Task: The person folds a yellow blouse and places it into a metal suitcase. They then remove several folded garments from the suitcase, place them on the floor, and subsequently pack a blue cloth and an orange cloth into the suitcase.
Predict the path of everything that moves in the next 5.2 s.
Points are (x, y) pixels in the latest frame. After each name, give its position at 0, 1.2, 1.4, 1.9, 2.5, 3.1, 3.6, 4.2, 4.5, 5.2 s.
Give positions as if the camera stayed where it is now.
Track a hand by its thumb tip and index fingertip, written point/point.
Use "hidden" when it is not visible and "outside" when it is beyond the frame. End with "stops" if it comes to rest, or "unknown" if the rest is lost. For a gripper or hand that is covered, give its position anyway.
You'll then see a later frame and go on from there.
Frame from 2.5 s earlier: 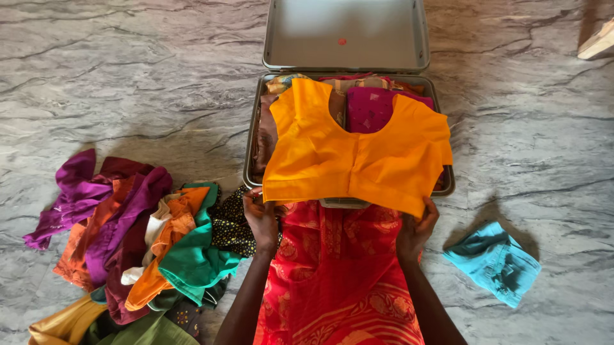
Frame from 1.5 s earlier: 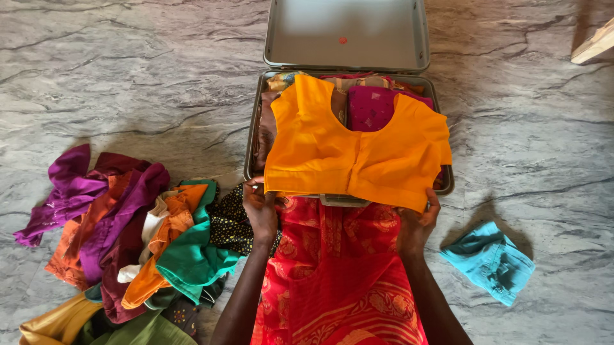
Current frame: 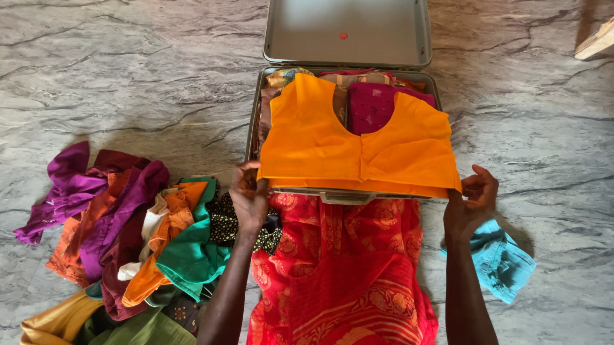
yellow-orange blouse: (360, 151) (366, 159) (362, 161) (355, 157) (349, 149) (348, 150) (357, 147) (364, 157) (364, 156) (374, 149)
left hand: (266, 174)/(262, 166) (268, 91)/(262, 86) (242, 101)/(235, 96) (258, 102)/(252, 93) (395, 80)/(391, 75) (400, 94)/(406, 110) (365, 90)/(366, 91) (263, 93)/(264, 77) (264, 91)/(260, 81) (370, 102)/(371, 102)
right hand: (450, 180)/(472, 171) (337, 95)/(343, 90) (338, 83)/(341, 78) (461, 113)/(460, 120) (471, 116)/(464, 111) (484, 92)/(477, 84) (432, 138)/(422, 125) (481, 121)/(480, 115) (498, 119)/(494, 114) (412, 128)/(418, 121)

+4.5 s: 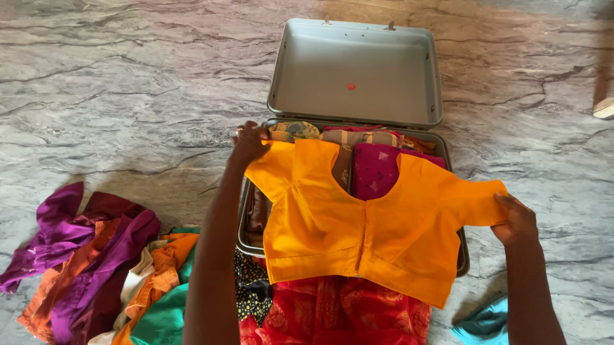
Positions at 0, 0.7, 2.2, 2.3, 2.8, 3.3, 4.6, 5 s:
yellow-orange blouse: (363, 220) (370, 236) (420, 279) (434, 305) (347, 259) (381, 323) (354, 278) (371, 266)
left hand: (269, 147)/(265, 137) (367, 191)/(369, 190) (448, 156)/(448, 157) (457, 163)/(467, 167) (250, 59)/(277, 58) (338, 107)/(353, 86) (322, 83)/(330, 74) (353, 82)/(348, 61)
right hand: (500, 196)/(496, 189) (409, 218)/(416, 213) (418, 269)/(412, 257) (439, 263)/(433, 250) (431, 282)/(425, 274) (426, 315)/(430, 266) (400, 320)/(397, 335) outside/(334, 327)

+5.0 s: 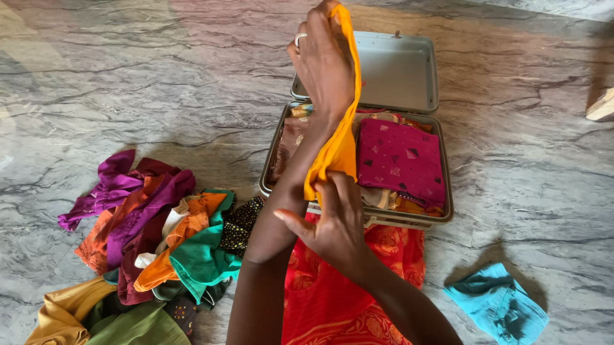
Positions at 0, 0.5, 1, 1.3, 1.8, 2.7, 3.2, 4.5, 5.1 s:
yellow-orange blouse: (341, 139) (350, 128) (369, 153) (393, 194) (351, 86) (346, 170) (342, 179) (338, 170) (342, 181)
left hand: (331, 18)/(327, 5) (281, 23)/(283, 19) (309, 133)/(309, 88) (279, 213)/(274, 188) (276, 56)/(267, 52) (339, 143)/(340, 127) (329, 146)/(322, 133) (366, 212)/(377, 185) (371, 267)/(386, 246)
right hand: (284, 208)/(316, 184) (411, 152)/(422, 150) (475, 130)/(486, 123) (540, 147)/(546, 129) (426, 58)/(429, 47) (371, 136)/(369, 126) (341, 148)/(353, 133) (328, 154)/(323, 136) (327, 146)/(327, 129)

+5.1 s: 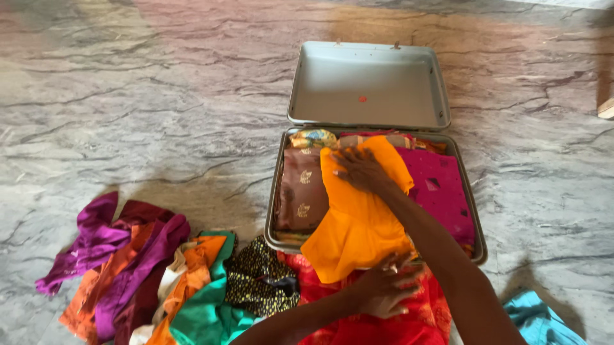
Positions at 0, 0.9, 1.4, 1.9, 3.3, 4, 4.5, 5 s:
yellow-orange blouse: (357, 211) (359, 214) (362, 215) (360, 213) (367, 190) (364, 191) (360, 186) (363, 186)
left hand: (404, 316)/(419, 292) (310, 268)/(310, 257) (305, 266)/(290, 247) (303, 284)/(313, 257) (369, 170)/(371, 161) (374, 201)/(374, 174) (395, 212)/(401, 184) (362, 166)/(358, 142)
right hand: (337, 174)/(334, 153) (368, 279)/(371, 240) (342, 273)/(328, 250) (389, 269)/(375, 250) (398, 253)/(404, 250) (383, 236)/(392, 242) stops

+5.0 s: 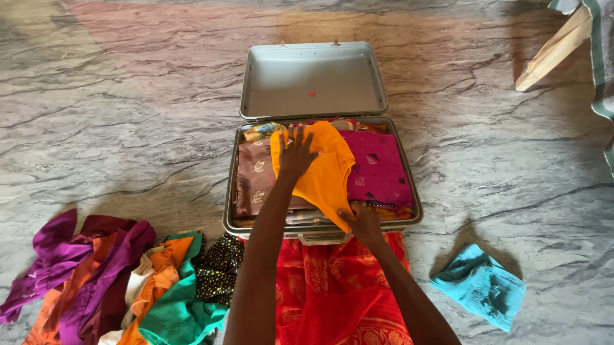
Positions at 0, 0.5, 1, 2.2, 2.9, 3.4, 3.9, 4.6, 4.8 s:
yellow-orange blouse: (319, 171) (314, 167) (315, 160) (313, 163) (316, 161) (319, 156) (448, 158) (565, 208) (551, 227)
left hand: (318, 154)/(311, 132) (322, 152)/(347, 164) (307, 164)/(323, 177) (307, 182)/(303, 181) (302, 182)/(298, 179) (279, 168)/(262, 158) (288, 185)/(281, 173) (273, 181)/(266, 170) (270, 184)/(264, 174)
right hand: (340, 212)/(350, 219) (347, 199)/(337, 203) (340, 162)/(335, 165) (315, 177)/(322, 154) (315, 196)/(301, 172) (321, 182)/(315, 157) (478, 154)/(467, 146) (601, 230)/(595, 209) (593, 233)/(590, 221)

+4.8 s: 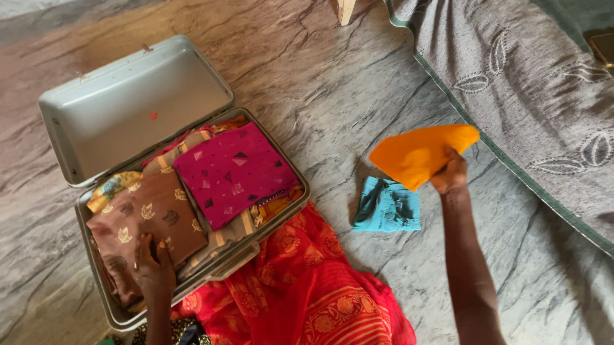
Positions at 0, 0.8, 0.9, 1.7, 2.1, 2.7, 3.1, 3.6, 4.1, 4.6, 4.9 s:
yellow-orange blouse: (420, 153) (389, 200) (390, 202) (368, 208) (366, 195) stops
left hand: (160, 246)/(147, 238) (161, 237)/(149, 230) (164, 236)/(151, 229) (179, 232)/(169, 229) (252, 159)/(229, 148) (255, 166)/(232, 151) (170, 165)/(147, 154) (171, 183)/(162, 180) (159, 181)/(146, 182) (206, 158)/(202, 147) (206, 157)/(205, 151)
right hand: (448, 144)/(443, 134) (373, 230)/(377, 201) (371, 222)/(375, 198) (356, 219)/(355, 196) (291, 169)/(280, 149) (263, 158)/(261, 143) (203, 171)/(197, 167) (173, 181)/(168, 174) (206, 154)/(210, 143) (212, 153)/(211, 136) (212, 152)/(213, 146)

